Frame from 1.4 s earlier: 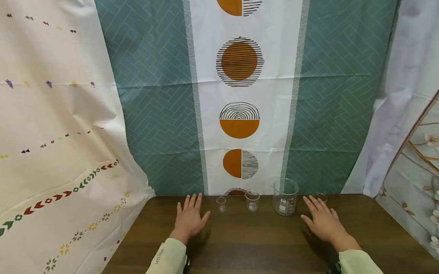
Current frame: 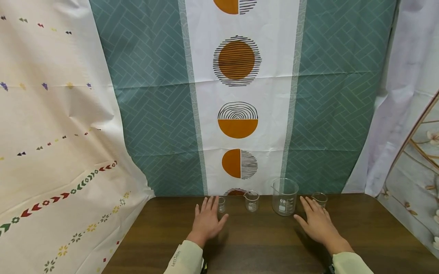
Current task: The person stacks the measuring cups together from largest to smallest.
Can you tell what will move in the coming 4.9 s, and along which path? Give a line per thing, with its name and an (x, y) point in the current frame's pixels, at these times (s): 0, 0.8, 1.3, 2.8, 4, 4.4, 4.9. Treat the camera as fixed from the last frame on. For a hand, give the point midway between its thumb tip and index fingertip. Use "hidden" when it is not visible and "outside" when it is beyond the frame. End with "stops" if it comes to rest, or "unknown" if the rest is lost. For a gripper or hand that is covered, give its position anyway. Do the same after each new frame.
left hand: (221, 206) (234, 204) (243, 204) (258, 202) (269, 202) (272, 200) (273, 200)
right hand: (296, 208) (297, 205) (297, 204) (296, 200) (293, 199) unknown

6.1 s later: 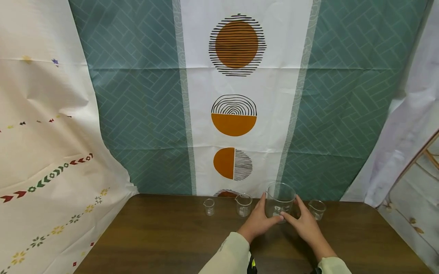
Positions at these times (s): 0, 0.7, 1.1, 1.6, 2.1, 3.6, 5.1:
large glass beaker: (280, 202) (280, 202) (280, 203) (280, 203) (280, 205) (266, 218) (246, 236)
left hand: (271, 204) (272, 201) (273, 201) (273, 200) (273, 201) (259, 213) (237, 232)
right hand: (289, 203) (287, 202) (287, 201) (285, 200) (284, 202) (273, 215) (253, 233)

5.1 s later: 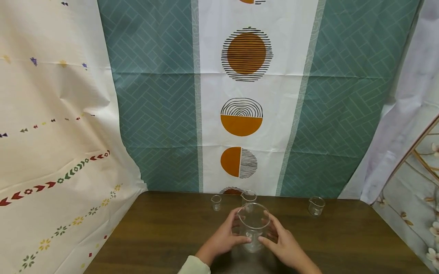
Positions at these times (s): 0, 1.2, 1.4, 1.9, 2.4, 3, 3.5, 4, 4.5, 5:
large glass beaker: (254, 227) (230, 239) (226, 241) (221, 243) stops
left hand: (246, 223) (222, 236) (218, 238) (212, 240) (211, 240) (216, 233) (218, 238) stops
right hand: (260, 224) (238, 235) (234, 237) (228, 238) (228, 240) (228, 240) (228, 240) (228, 241) stops

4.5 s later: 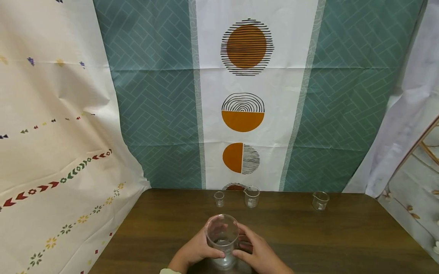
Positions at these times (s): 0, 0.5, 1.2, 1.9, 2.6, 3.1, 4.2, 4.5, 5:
right hand: (232, 237) (235, 237) (239, 234) (240, 223) (242, 216) (243, 212) (244, 203) (243, 202) (244, 200)

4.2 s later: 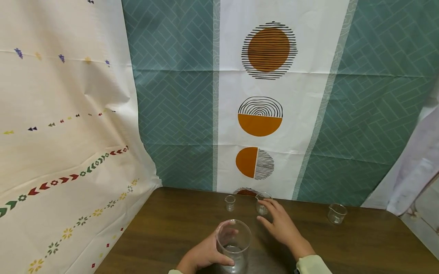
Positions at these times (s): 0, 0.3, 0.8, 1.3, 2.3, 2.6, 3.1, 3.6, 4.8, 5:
right hand: (256, 210) (255, 208) (256, 206) (256, 206) (255, 202) stops

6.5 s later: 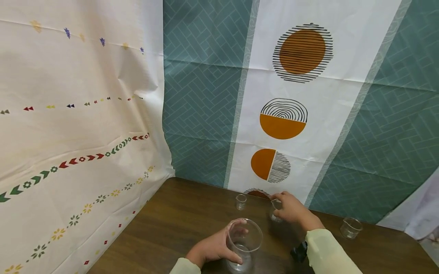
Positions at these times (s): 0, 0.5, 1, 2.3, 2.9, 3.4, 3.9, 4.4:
medium glass beaker: (277, 209) (278, 209) (279, 210) (277, 212) (275, 212) (274, 212) (271, 212) (269, 213)
right hand: (271, 207) (271, 209) (271, 209) (270, 209) (268, 208) (267, 208) (264, 208) (262, 208)

